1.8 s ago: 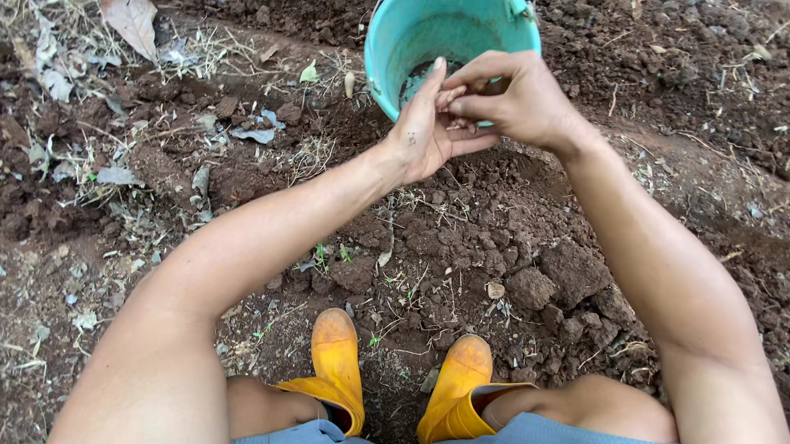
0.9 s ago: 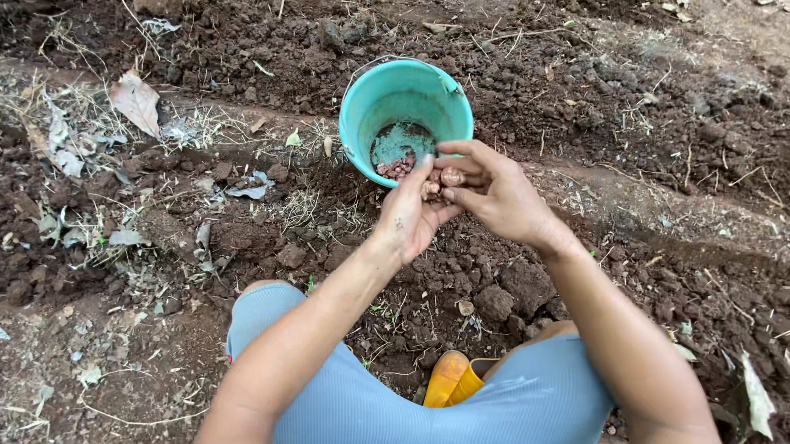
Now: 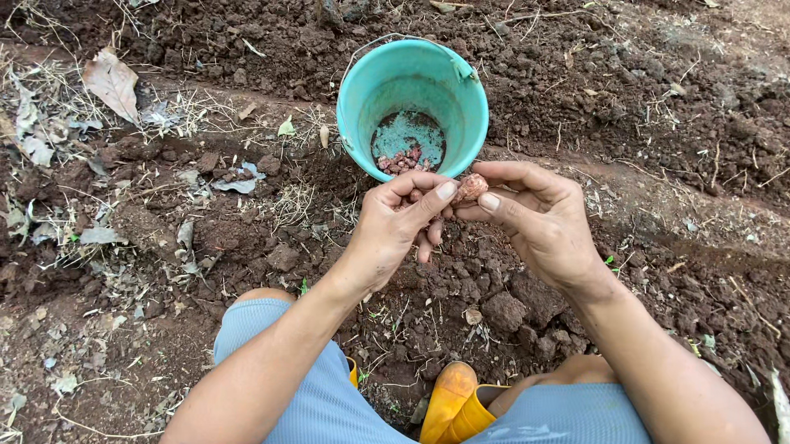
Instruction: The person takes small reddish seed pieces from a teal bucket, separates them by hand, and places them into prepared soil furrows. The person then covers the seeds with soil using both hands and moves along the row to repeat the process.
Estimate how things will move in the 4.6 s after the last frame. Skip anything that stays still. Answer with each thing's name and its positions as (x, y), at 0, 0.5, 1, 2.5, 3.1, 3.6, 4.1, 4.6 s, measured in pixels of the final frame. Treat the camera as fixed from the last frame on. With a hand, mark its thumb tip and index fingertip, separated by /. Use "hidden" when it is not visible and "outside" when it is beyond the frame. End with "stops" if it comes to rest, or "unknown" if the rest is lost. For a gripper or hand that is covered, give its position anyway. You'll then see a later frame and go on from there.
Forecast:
round pinkish seed piece: (472, 187) (467, 192) (467, 197) (466, 181) hidden hidden (434, 197) (434, 197)
handful of reddish seed pieces: (426, 207) (418, 210) (416, 214) hidden (408, 162) hidden hidden hidden
left hand: (450, 190)/(456, 189) (443, 192)/(450, 201) (443, 191)/(450, 204) (453, 185)/(455, 182) (417, 128)/(422, 131) (410, 138)/(412, 134) (400, 174)/(401, 148) (450, 127)/(441, 136)
right hand: (478, 203)/(475, 169) (494, 192)/(478, 173) (465, 216)/(463, 184) (460, 200)/(460, 178) (434, 204)/(444, 204) (442, 212)/(451, 205) (445, 211)/(448, 203) (455, 194)/(454, 188)

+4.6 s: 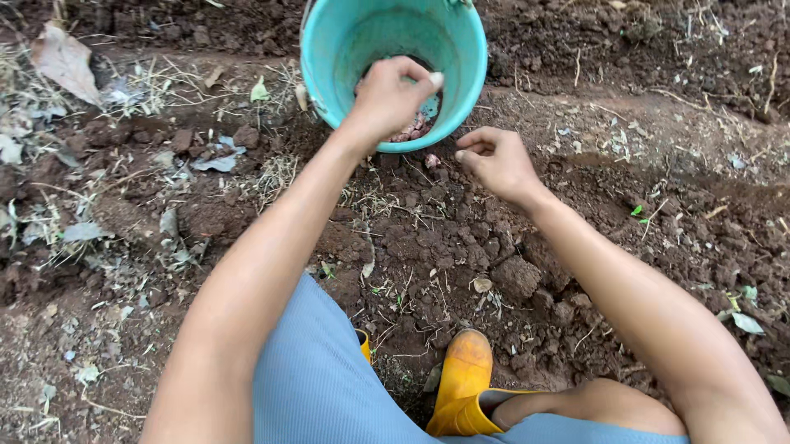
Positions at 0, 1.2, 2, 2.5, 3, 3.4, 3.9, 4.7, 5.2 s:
knobbly pale pink seed piece: hidden (519, 206) (500, 185) (482, 197) (484, 194) (478, 170) (502, 166) (492, 171) (486, 173)
left hand: (444, 75)/(435, 87) (490, 214)/(501, 189) (470, 190)/(477, 174) (461, 180)/(462, 206) (462, 181)/(459, 206) (475, 182)/(472, 179) (434, 151)/(428, 125) (427, 163)/(430, 152) (371, 99)/(392, 86)
right hand: (457, 156)/(456, 148) (507, 217)/(519, 170) (507, 202)/(530, 150) (509, 196)/(504, 182) (508, 192)/(495, 180) (495, 179)/(501, 160) (502, 168)/(502, 161) (487, 176)/(483, 167) (454, 76)/(445, 69)

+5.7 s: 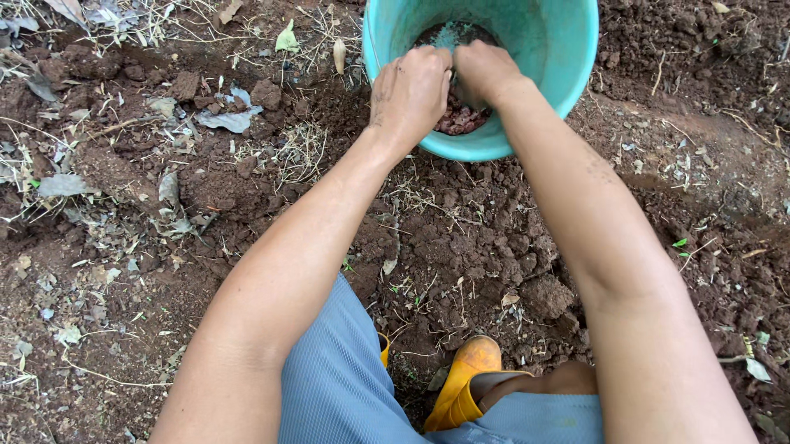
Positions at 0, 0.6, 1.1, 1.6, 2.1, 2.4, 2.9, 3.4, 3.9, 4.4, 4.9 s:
curved pink seed piece: hidden hidden (499, 58) (606, 194) (734, 365) (737, 361) (729, 374) (723, 354) (727, 343) (707, 320) (709, 317)
left hand: (441, 68)/(440, 79) (444, 71)/(448, 72) (455, 73)/(459, 46) (567, 180)/(595, 143) (667, 302)/(697, 270) (665, 297)/(682, 256) (673, 294)/(652, 282) (652, 286)/(655, 259) (657, 297)/(680, 257) (638, 270)/(667, 231) (641, 265)/(645, 241)
right hand: (471, 79)/(466, 78) (460, 91)/(456, 95) (495, 62)/(495, 51) (592, 184)/(584, 155) (694, 296)/(703, 254) (673, 309)/(713, 291) (703, 305)/(701, 280) (695, 286)/(703, 262) (676, 287)/(707, 274) (671, 275)/(695, 250) (669, 278)/(690, 241)

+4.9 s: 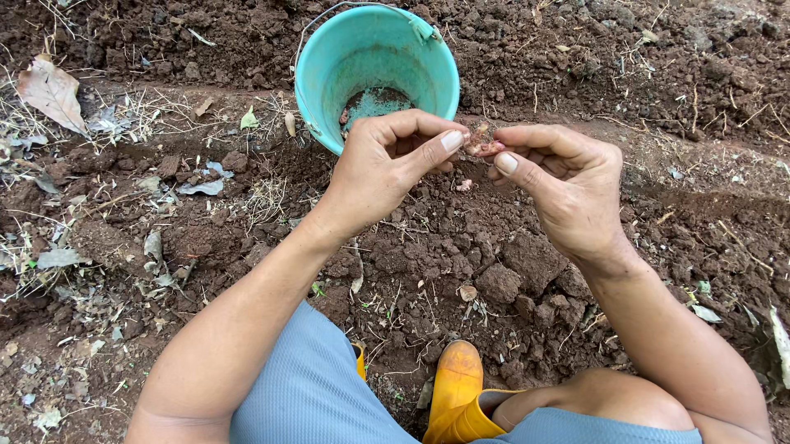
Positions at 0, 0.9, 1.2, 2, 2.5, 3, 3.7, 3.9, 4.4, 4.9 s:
curved pink seed piece: (481, 142) (479, 158) (484, 159) (503, 198) stops
knobbly magenta seed piece: hidden hidden hidden hidden hidden hidden hidden (389, 120) (450, 140) (496, 166)
left hand: (459, 142)/(466, 135) (465, 147)/(474, 144) (475, 158)/(478, 150) (411, 149)/(409, 143) (407, 176)/(413, 169) (396, 190)/(387, 190) (385, 171)/(374, 168) (379, 153)/(375, 129) (434, 149)/(444, 126) (479, 172)/(488, 145)
right hand: (496, 161)/(500, 135) (492, 182)/(492, 160) (490, 180)/(494, 159) (506, 205)/(503, 199) (506, 130)/(502, 122) (397, 129)/(390, 129) (398, 134)/(393, 129) (388, 123)/(392, 117) (462, 143)/(463, 129) (512, 171)/(512, 156)

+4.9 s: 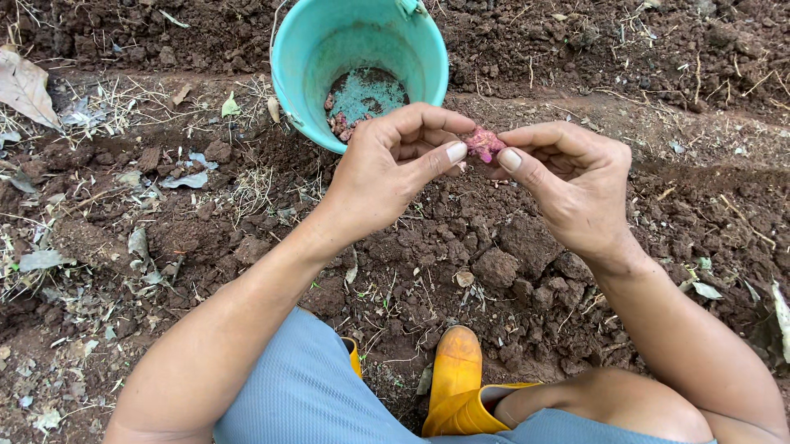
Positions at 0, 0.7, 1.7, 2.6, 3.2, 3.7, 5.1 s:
knobbly magenta seed piece: (484, 144) (491, 151) (482, 147) (521, 140) (547, 179) (543, 193) (547, 186)
left hand: (466, 151)/(475, 122) (471, 157)/(478, 151) (472, 158)/(483, 130) (490, 147)/(491, 138) (420, 127)/(420, 119) (339, 122)/(338, 110) (371, 121)/(369, 107)
right hand: (501, 150)/(502, 133) (507, 146)/(500, 155) (488, 166)/(497, 148) (530, 145)/(537, 141) (547, 180)/(550, 179) (544, 192)/(547, 194) (546, 192)/(550, 188)

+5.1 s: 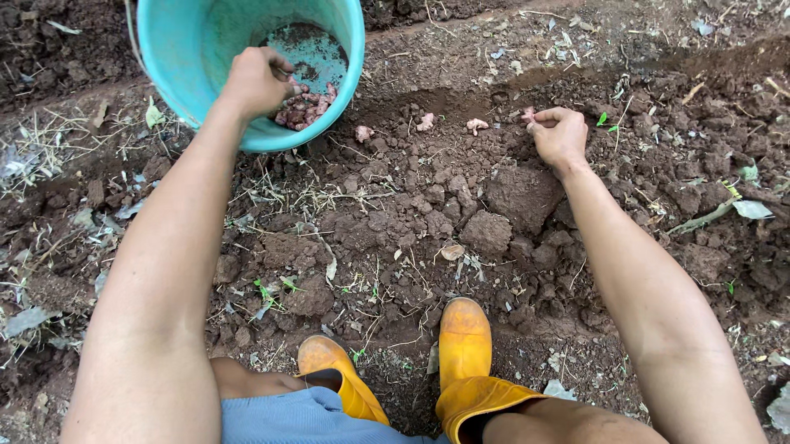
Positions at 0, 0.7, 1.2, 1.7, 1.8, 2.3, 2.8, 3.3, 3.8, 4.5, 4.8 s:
knobbly magenta seed piece: (528, 116) hidden hidden hidden hidden hidden (487, 182) stops
round reddish-purple seed piece: hidden hidden hidden (393, 238) (379, 249) (384, 234) (386, 226) (400, 221) (408, 214) (408, 217) (417, 225)
left hand: (301, 92)/(294, 76) (328, 91)/(308, 74) (392, 162)/(360, 156) (359, 256)/(372, 229) (348, 273)/(363, 218) (376, 280)/(392, 205) (380, 250)/(389, 208) (392, 257)/(399, 214) (403, 246)/(408, 208) (394, 243)/(407, 202) (402, 255)/(414, 215)
right hand: (527, 124)/(532, 118) (483, 107)/(481, 94) (407, 188)/(410, 151) (413, 244)/(413, 216) (401, 254)/(395, 226) (407, 216)/(405, 220) (410, 229)/(401, 201) (421, 220)/(403, 203) (430, 220)/(421, 218) (424, 229)/(424, 199) (423, 234)/(425, 203)

